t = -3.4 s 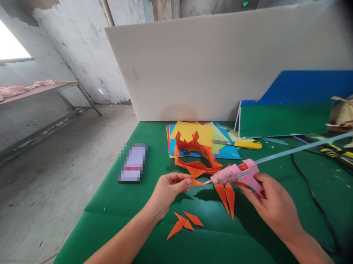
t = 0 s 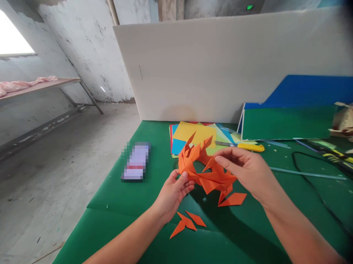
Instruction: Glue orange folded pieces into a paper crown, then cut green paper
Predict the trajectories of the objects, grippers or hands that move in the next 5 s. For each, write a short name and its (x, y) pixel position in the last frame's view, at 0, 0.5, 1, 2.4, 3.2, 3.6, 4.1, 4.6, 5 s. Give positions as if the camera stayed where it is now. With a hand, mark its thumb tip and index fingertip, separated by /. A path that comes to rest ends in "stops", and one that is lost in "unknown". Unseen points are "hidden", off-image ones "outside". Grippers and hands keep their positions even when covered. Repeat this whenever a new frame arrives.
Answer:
small orange folded paper piece: (210, 164) (205, 167) (203, 169) (201, 170) (200, 171) (200, 173) stops
left hand: (189, 172)/(185, 174) (191, 172)/(189, 176) (190, 173)/(189, 176) (190, 173)/(190, 178) (197, 180)/(194, 177) stops
right hand: (215, 157)/(214, 157) (208, 163)/(206, 163) (206, 166)/(204, 165) (205, 166)/(203, 166) (204, 166)/(202, 166) (203, 168)/(201, 169) (202, 169)/(200, 171) stops

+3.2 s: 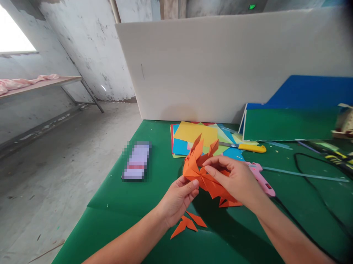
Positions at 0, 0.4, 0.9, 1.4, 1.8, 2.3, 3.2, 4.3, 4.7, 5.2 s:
orange paper crown: (201, 168) (201, 169) (202, 170) (202, 170) (202, 171) (202, 170) (203, 168) (203, 164) (198, 161) (194, 155)
left hand: (199, 180)/(196, 178) (200, 180)/(197, 179) (200, 180)/(196, 179) (199, 180)/(196, 181) (200, 180)/(196, 180) (200, 180)/(197, 179) (195, 176)/(193, 173) (190, 172)/(191, 170) (183, 161)/(181, 158) (170, 162)/(167, 157)
right hand: (206, 166)/(204, 166) (205, 168)/(204, 169) (205, 170)/(202, 171) (204, 171)/(201, 172) (204, 170)/(202, 171) (206, 170)/(202, 172) (212, 171)/(204, 157) (219, 164)/(215, 153) (254, 165)/(253, 163) (256, 183)/(258, 177)

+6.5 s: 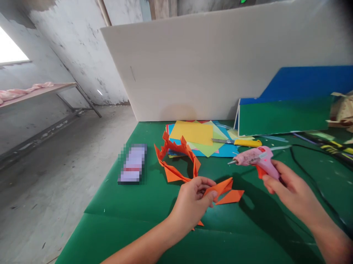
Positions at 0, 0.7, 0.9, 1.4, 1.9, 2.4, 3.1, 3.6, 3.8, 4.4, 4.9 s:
pink hot glue gun: (254, 165) (255, 170) (254, 170) (252, 170) (251, 170) (253, 171) (255, 173) (258, 173) (258, 173) (258, 174) (267, 171)
large orange folded paper diamond: (217, 189) (209, 191) (208, 190) (206, 189) (205, 189) (205, 190) (204, 189) (201, 186) (201, 186) (201, 187) (197, 179)
left hand: (219, 192)/(217, 187) (209, 188)/(205, 189) (207, 187)/(204, 187) (206, 185)/(202, 186) (205, 185)/(202, 185) (205, 187)/(202, 186) (203, 185)/(201, 184) (200, 182)/(198, 182) (200, 182)/(198, 182) (201, 184)/(198, 183) (195, 176)/(193, 175)

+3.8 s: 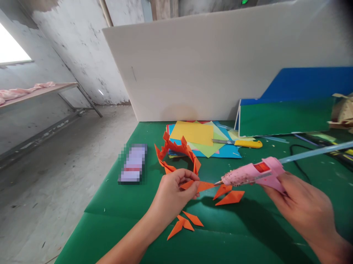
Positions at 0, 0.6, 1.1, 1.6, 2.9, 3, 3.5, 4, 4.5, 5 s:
pink hot glue gun: (259, 174) (258, 175) (268, 172) (226, 172) (220, 193) (220, 194) (269, 163) (266, 169) stops
large orange folded paper diamond: (201, 186) (201, 188) (197, 179) (212, 190) hidden hidden (215, 182) (201, 180) stops
left hand: (200, 183)/(198, 183) (201, 184)/(198, 183) (195, 176)/(193, 176) (226, 195)/(218, 181) (232, 203)/(230, 194) (233, 205)/(230, 196) (216, 188)/(212, 178) (203, 183)/(202, 173) stops
right hand: (263, 183)/(274, 194) (263, 183)/(269, 191) (260, 184)/(285, 197) (233, 195)/(235, 181) (262, 225)/(239, 185) (234, 227)/(224, 187) (259, 181)/(264, 176) (254, 182)/(274, 192) (257, 183)/(275, 193) (260, 182)/(277, 193)

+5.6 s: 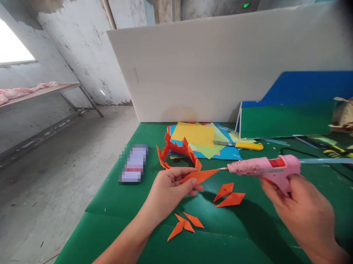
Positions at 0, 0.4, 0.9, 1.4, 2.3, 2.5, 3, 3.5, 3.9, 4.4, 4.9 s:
pink hot glue gun: (271, 169) (245, 163) (232, 168) (226, 171) stops
orange paper crown: (179, 153) (179, 153) (179, 153) (179, 153) (177, 162) (179, 162) (184, 155) (185, 162) (184, 163) stops
large orange folded paper diamond: (200, 177) (193, 170) (185, 167) (181, 170) (186, 157) (187, 154) (204, 140) (197, 147) (191, 154) (188, 157) (187, 158)
left hand: (201, 179)/(198, 172) (192, 172)/(191, 165) (183, 164)/(181, 163) (179, 166)/(180, 164) (169, 178)/(162, 187) (177, 176)/(171, 181) (177, 164)/(171, 167) (180, 167)/(178, 158) (181, 167)/(179, 158) stops
right hand: (261, 180)/(282, 193) (249, 174)/(246, 175) (240, 173)/(241, 171) (209, 177)/(194, 168) (189, 158)/(189, 158) (191, 155)/(192, 156) (205, 144)/(208, 146) (198, 148)/(203, 152) (191, 155)/(197, 159) (188, 158)/(195, 163) (186, 161)/(192, 164)

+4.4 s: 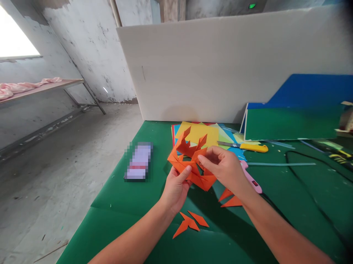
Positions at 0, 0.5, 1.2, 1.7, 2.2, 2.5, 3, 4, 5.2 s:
right hand: (198, 157)/(205, 161) (197, 159)/(202, 163) (194, 165)/(196, 161) (196, 164)/(199, 161) (196, 166)/(196, 154) (197, 164)/(197, 154) (197, 165)/(196, 154) (197, 166)/(195, 154) (199, 164)/(196, 162)

